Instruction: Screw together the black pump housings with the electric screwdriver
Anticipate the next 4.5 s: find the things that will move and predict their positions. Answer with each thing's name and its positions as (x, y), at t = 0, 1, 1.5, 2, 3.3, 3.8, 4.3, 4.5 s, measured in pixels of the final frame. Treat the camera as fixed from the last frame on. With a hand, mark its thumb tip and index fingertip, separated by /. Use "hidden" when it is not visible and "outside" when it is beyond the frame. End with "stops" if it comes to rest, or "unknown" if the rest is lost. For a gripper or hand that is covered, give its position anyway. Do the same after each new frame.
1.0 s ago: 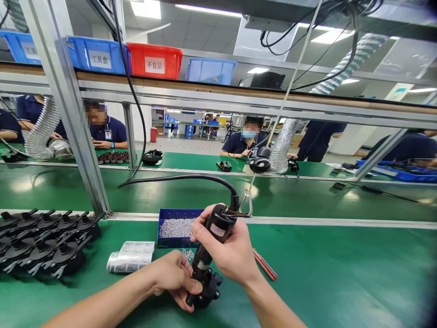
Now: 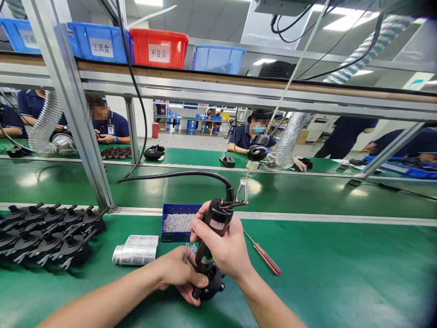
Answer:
black electric screwdriver: (211, 234) (228, 241) (224, 241) (222, 241) (222, 244) (224, 241) (226, 240) (228, 242)
black pump housing: (210, 282) (215, 296) hidden hidden (210, 302) (220, 301) (223, 302) (224, 304)
left hand: (213, 289)/(204, 274) (182, 254)/(182, 261) (190, 266)/(187, 259) (195, 266)/(194, 269) (209, 297)/(200, 287) (212, 305)/(200, 281) (220, 307)/(204, 287) (221, 291)/(206, 288)
right hand: (191, 219)/(199, 217) (207, 225)/(212, 223) unknown

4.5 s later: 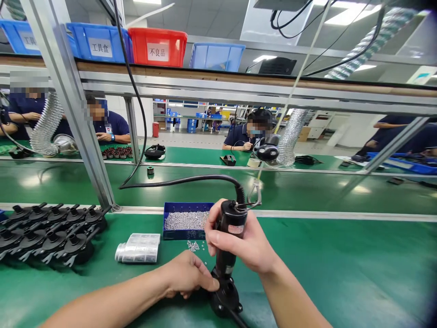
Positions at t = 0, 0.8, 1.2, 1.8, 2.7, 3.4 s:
black electric screwdriver: (229, 239) (229, 242) (229, 244) (231, 240) (233, 231) (239, 233)
black pump housing: (225, 299) (222, 297) (220, 297) (229, 302) (234, 287) (236, 287)
left hand: (223, 287)/(207, 285) (198, 275)/(192, 270) (206, 277)/(203, 278) (205, 283)/(210, 281) (217, 280)/(208, 277) (217, 280)/(205, 275)

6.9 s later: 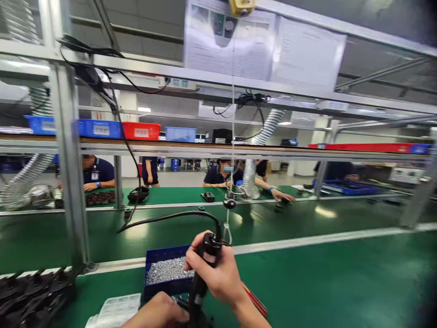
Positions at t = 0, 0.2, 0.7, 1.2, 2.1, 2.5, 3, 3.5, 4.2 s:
black pump housing: (195, 319) outside outside outside outside outside outside outside outside
left hand: (198, 309)/(182, 324) (199, 321)/(181, 325) outside/(190, 323) outside/(189, 322) outside outside outside unknown
right hand: (188, 250)/(193, 251) (188, 250)/(193, 248) (184, 253)/(191, 253) (185, 249)/(189, 242) (210, 262)/(184, 247) (210, 255)/(185, 245) (189, 261)/(186, 248) (184, 263)/(186, 252) (187, 277)/(189, 267)

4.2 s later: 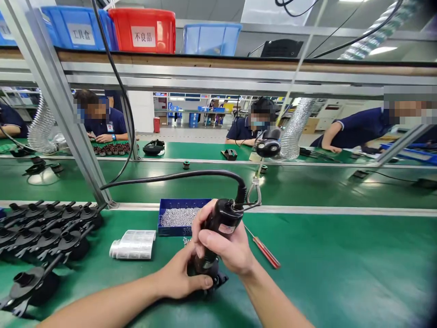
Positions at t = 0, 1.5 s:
black electric screwdriver: (216, 235) (224, 219)
black pump housing: (207, 276) (201, 264)
left hand: (215, 287)/(213, 254) (202, 287)/(208, 235)
right hand: (196, 235)/(200, 224) (206, 222)/(210, 212)

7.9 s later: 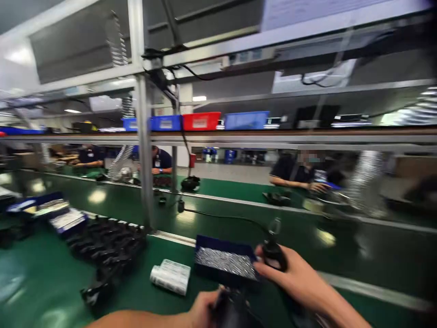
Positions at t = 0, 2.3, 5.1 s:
black electric screwdriver: (274, 264) (273, 293) hidden
black pump housing: (100, 292) (214, 326) hidden
right hand: (248, 251)/(251, 249) (258, 303)/(258, 289) unknown

